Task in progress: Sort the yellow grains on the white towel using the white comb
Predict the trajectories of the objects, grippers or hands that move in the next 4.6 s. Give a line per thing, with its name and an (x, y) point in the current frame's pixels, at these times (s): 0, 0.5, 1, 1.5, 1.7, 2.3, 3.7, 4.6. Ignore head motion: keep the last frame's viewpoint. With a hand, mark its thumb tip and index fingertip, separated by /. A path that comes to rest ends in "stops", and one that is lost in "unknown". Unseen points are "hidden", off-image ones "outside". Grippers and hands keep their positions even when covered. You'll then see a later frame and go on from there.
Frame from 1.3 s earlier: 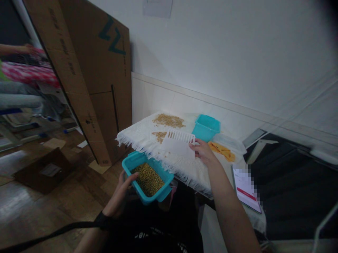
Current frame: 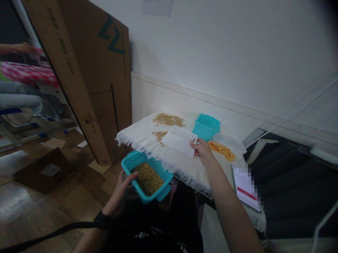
white slotted plastic comb: (180, 141) (180, 142) (178, 142) (175, 144) (171, 149) (173, 139) (185, 138) (182, 140)
right hand: (188, 145)/(191, 140) (189, 145)/(191, 141) (188, 145)/(190, 141) (184, 147)/(187, 142) (183, 150)/(184, 145) (182, 144)/(185, 140) (192, 141)/(196, 139) (191, 142)/(194, 140)

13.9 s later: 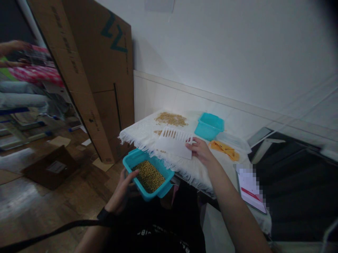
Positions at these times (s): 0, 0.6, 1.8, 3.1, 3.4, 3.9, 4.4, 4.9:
white slotted plastic comb: (175, 143) (179, 136) (181, 136) (184, 136) (184, 137) (183, 138) (182, 138) (180, 139)
right hand: (185, 145)/(187, 142) (188, 142)/(190, 137) (186, 140)/(191, 138) (192, 140)/(195, 138) (192, 140)/(195, 138) (191, 140)/(194, 138) (189, 141)/(193, 138) (187, 142)/(191, 139)

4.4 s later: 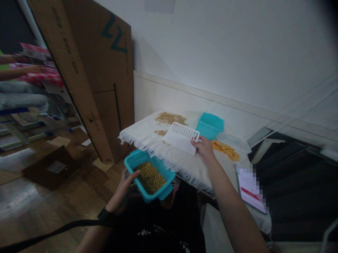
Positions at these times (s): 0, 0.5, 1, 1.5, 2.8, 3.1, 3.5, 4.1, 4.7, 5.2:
white slotted plastic comb: (182, 138) (180, 139) (181, 141) (181, 140) (171, 146) (173, 141) (178, 137) (180, 136) (190, 134) (186, 135)
right hand: (189, 141)/(193, 138) (188, 142)/(192, 139) (188, 143)/(192, 140) (189, 142)/(193, 139) (183, 148)/(183, 143) (183, 144)/(185, 140) (187, 142)/(189, 138) (186, 140)/(190, 138) (196, 138)/(199, 137) (192, 139)/(196, 137)

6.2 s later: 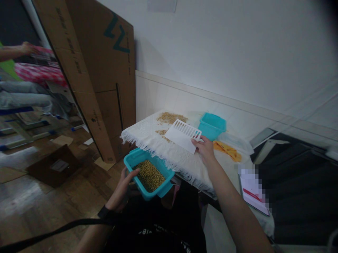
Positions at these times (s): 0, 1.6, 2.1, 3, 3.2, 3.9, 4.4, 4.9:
white slotted plastic comb: (183, 136) (185, 138) (185, 140) (185, 142) (183, 143) (176, 148) (187, 135) (185, 138)

